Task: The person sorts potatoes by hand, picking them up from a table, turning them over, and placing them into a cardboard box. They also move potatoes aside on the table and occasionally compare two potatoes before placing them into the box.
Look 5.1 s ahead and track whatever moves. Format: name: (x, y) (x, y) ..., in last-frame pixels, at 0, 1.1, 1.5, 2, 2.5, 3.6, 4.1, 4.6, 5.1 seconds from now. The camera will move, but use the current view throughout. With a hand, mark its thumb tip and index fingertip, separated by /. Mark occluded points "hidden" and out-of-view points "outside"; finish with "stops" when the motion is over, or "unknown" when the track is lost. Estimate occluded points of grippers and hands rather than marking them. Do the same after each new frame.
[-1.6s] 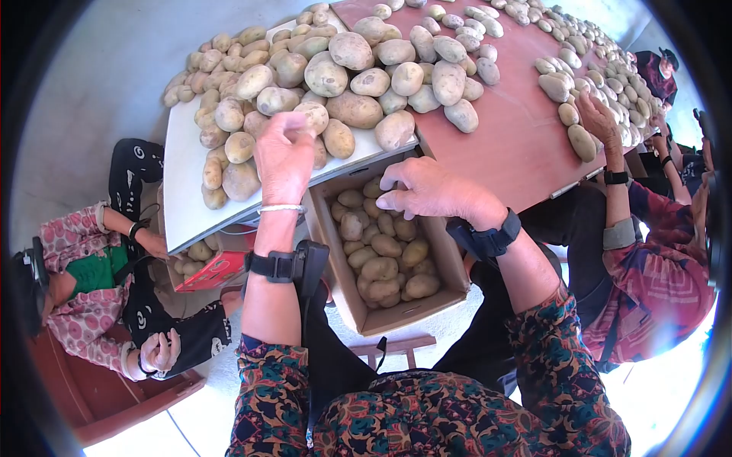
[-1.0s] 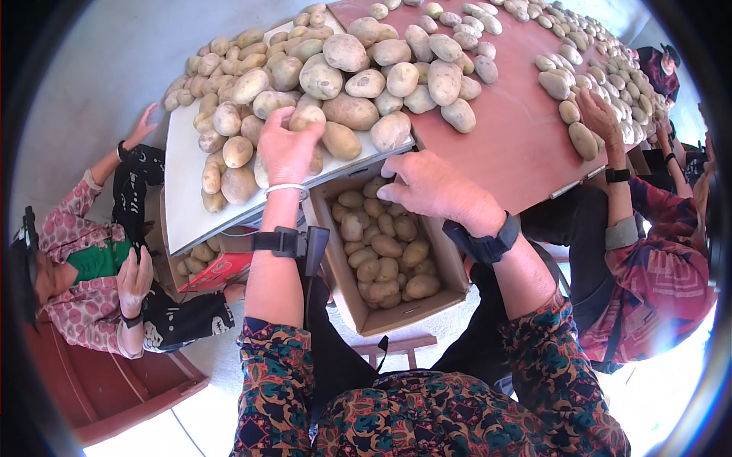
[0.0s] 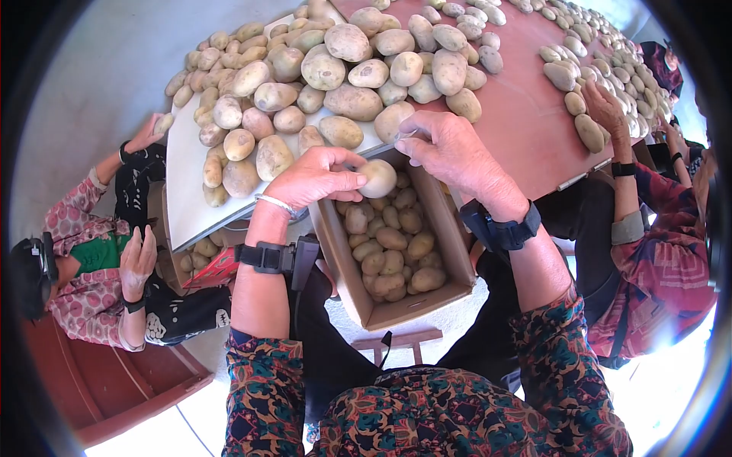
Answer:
oval yellowish potato: (341, 131) (341, 131) (358, 132) (362, 126) (371, 124) (406, 154) (419, 167) (434, 178) (428, 187)
oblong speckled potato: (310, 141) hidden hidden (329, 138) (327, 137) hidden hidden hidden hidden
left hand: (366, 175)/(365, 168) (341, 153)/(340, 112) (337, 151)/(344, 115) (331, 125)/(345, 109) (321, 124)/(342, 98) (363, 132)/(359, 114) (388, 128)/(387, 103) (405, 142)/(393, 112) (380, 186)/(376, 179)
right hand: (403, 144)/(408, 139) (410, 133)/(411, 115) (371, 159)/(375, 124) (364, 134)/(375, 136) (380, 131)/(374, 121) (397, 160)/(406, 158) (424, 184)/(432, 176) (445, 193)/(443, 178) (435, 195)/(436, 182)

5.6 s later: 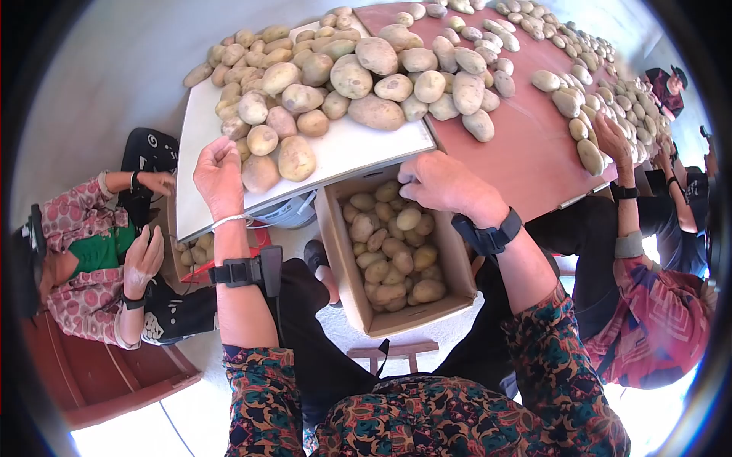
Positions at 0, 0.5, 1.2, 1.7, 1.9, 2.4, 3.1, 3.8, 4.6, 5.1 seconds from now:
large blotchy yellow potato: (296, 158) (296, 161) (296, 166) (354, 148) (361, 144) (380, 130) (380, 130) (356, 131) (349, 136) (346, 146)
small yellow potato: (262, 139) (264, 142) (268, 144) (247, 143) (257, 140) (360, 193) hidden hidden hidden hidden
oblong golden potato: (226, 167) (226, 167) (226, 167) (226, 167) (226, 167) (226, 167) (226, 167) (225, 167) (253, 163) (279, 176)
small tapered yellow potato: (223, 193) (223, 193) (223, 193) (223, 193) (223, 193) (223, 193) (223, 193) (224, 183) (226, 168) (249, 174)
left hand: (235, 146)/(229, 138) (274, 154)/(256, 129) (280, 149)/(259, 131) (248, 154)/(237, 138) (252, 158)/(240, 136) (365, 213)/(351, 180) (251, 177)/(246, 169) (232, 160)/(220, 167) (198, 174)/(228, 151) (225, 183)/(256, 163)
right hand: (410, 192)/(407, 180) (301, 194)/(296, 150) (295, 189)/(301, 148) (363, 142)/(350, 151) (378, 138)/(357, 148) (396, 124)/(376, 134) (399, 120)/(377, 131) (353, 150)/(368, 120) (358, 162)/(367, 131) (358, 176)/(362, 138)

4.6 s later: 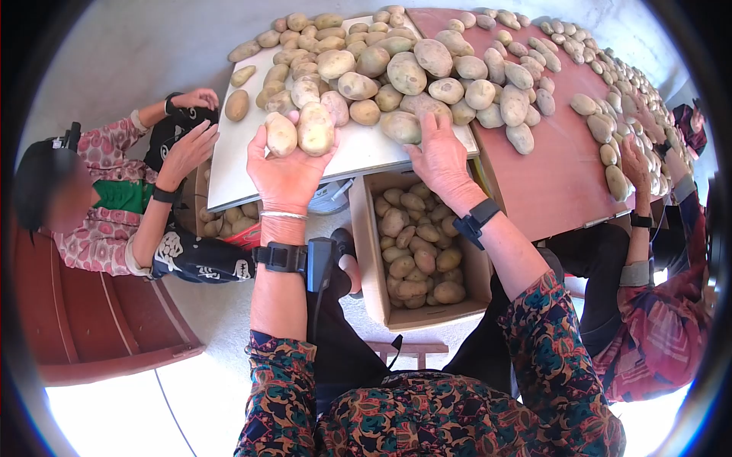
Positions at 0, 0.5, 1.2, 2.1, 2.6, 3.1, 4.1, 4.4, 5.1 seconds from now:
large blotchy yellow potato: (401, 127) (400, 136) (401, 138) (404, 135) (405, 129) (401, 129) (441, 140) (454, 207) hidden
round pinkish-brown potato: hidden hidden hidden hidden (306, 143) (322, 123) (401, 227) hidden hidden
oblong golden potato: (316, 128) (339, 145) (365, 151) stops
small tapered yellow potato: (280, 134) (304, 149) (325, 152) (394, 42) hidden hidden hidden hidden hidden
left hand: (261, 126)/(295, 112) (290, 138)/(320, 128) (305, 141)/(323, 129) (375, 31)/(387, 29) (312, 150)/(293, 129) (338, 129)/(313, 111) (412, 198)/(400, 220) (398, 214)/(388, 224) (364, 164)/(360, 170)
right hand: (409, 150)/(422, 122) (409, 162)/(419, 126) (411, 162)/(417, 138) (419, 162)/(419, 140) (417, 155)/(417, 133) (409, 151)/(410, 132) (461, 125)/(443, 140) (457, 200)/(452, 199) (448, 215)/(452, 207)

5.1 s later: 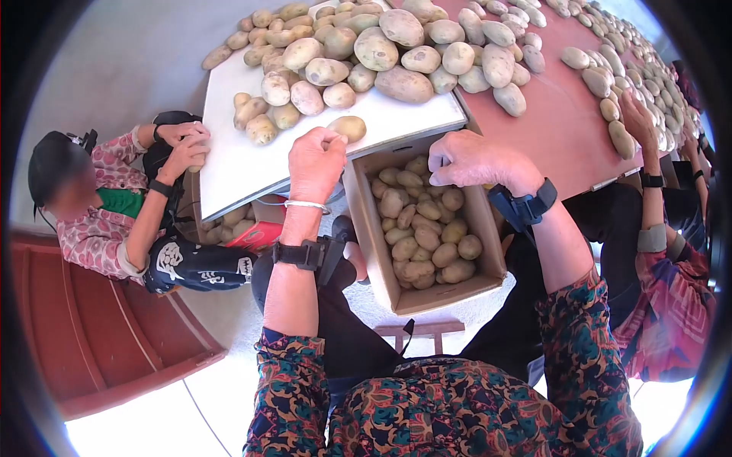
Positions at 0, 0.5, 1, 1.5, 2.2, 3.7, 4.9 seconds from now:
small mottled tan potato: (261, 129) (263, 121) (265, 122) (275, 134) hidden hidden hidden
scuffed brown potato: (249, 112) (249, 112) (249, 112) (249, 112) (249, 112) (296, 117) (311, 130)
large cream potato: (301, 53) (301, 53) (301, 53) (301, 53) (301, 53) (289, 73) (341, 73)
left hand: (344, 141)/(342, 148) (278, 123)/(263, 119) (273, 123)/(255, 115) (262, 118)/(279, 118) (378, 112)/(374, 112) (269, 123)/(287, 121) (284, 135)/(286, 129)
right hand: (438, 183)/(443, 175) (431, 180)/(436, 169) (429, 184)/(434, 175) (430, 186)/(433, 172) (389, 96)/(394, 92) (285, 61)/(294, 68) (351, 51)/(348, 61)

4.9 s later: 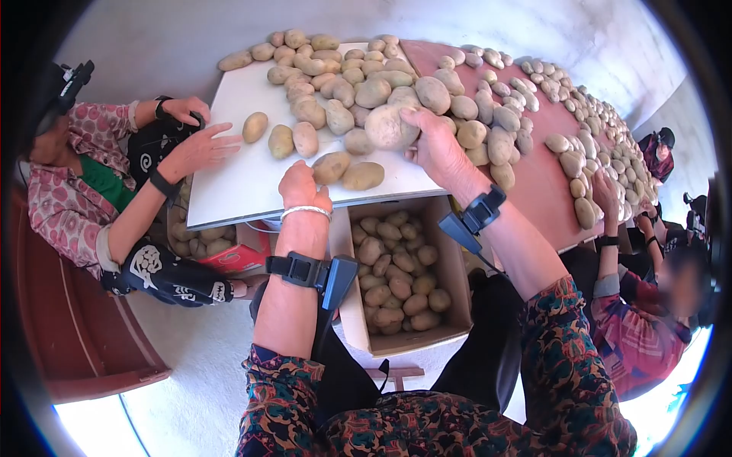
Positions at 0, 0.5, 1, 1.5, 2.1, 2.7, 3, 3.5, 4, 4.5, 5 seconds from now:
large cream potato: (391, 126) (406, 249) hidden hidden hidden hidden hidden hidden hidden hidden hidden
large olive-brown potato: (373, 93) (373, 93) (373, 93) (368, 93) (385, 135) hidden hidden hidden hidden hidden hidden
large pinkish-grey potato: (432, 94) (432, 94) (432, 94) (432, 94) (432, 94) (432, 94) (428, 91) (427, 89) (434, 99) (427, 239) (359, 247)
left hand: (301, 164)/(298, 158) (293, 160)/(289, 161) (299, 147)/(300, 151) (292, 147)/(293, 151) (292, 144)/(292, 146) (300, 146)/(301, 144) (295, 143)/(298, 144) (296, 143)/(297, 144) (295, 146)/(295, 145) (269, 153)/(271, 150) (259, 160)/(264, 156)
right hand: (405, 109)/(393, 116) (406, 222)/(412, 216) (403, 104)/(409, 88) (377, 101)/(372, 80) (388, 132)/(392, 116) (433, 120)/(434, 114) (426, 99)/(441, 83) (420, 93)/(437, 81) (443, 82)/(434, 84) (421, 233)/(424, 226) (338, 135)/(345, 129)

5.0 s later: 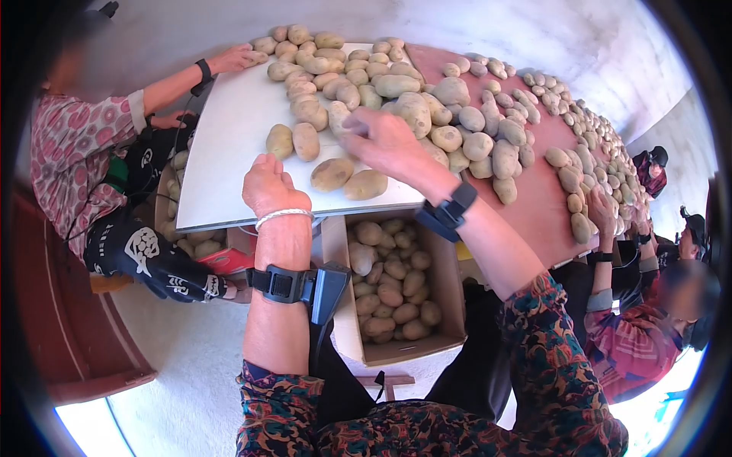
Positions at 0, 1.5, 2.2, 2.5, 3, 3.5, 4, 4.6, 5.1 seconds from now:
oblong yellow-green potato: (279, 142) (329, 105) (456, 167) (473, 172) (468, 174) (485, 177) (493, 183) (508, 177) (525, 180)
oblong pale pink potato: (305, 141) (310, 128) (438, 186) (451, 187) (446, 189) (462, 191) (470, 199) (481, 191) (497, 196)
rough pinkish-tan potato: (310, 114) hidden (305, 129) (307, 135) (341, 138) (348, 142) (354, 155) (345, 145) (398, 136)
left hand: (259, 160)/(263, 156) (292, 159)/(296, 156) (293, 124)/(285, 113) (305, 113)/(297, 117) (359, 131)/(343, 129) (335, 119)/(335, 120) (352, 138)/(344, 145) (336, 116)/(348, 133) (377, 117)/(395, 110)
right hand: (345, 138)/(352, 132) (318, 118)/(338, 100) (468, 170)/(447, 153) (493, 173)/(459, 154) (488, 176)/(455, 158) (508, 175)/(471, 159) (516, 179)/(479, 166) (535, 174)/(497, 154) (553, 180)/(512, 159)

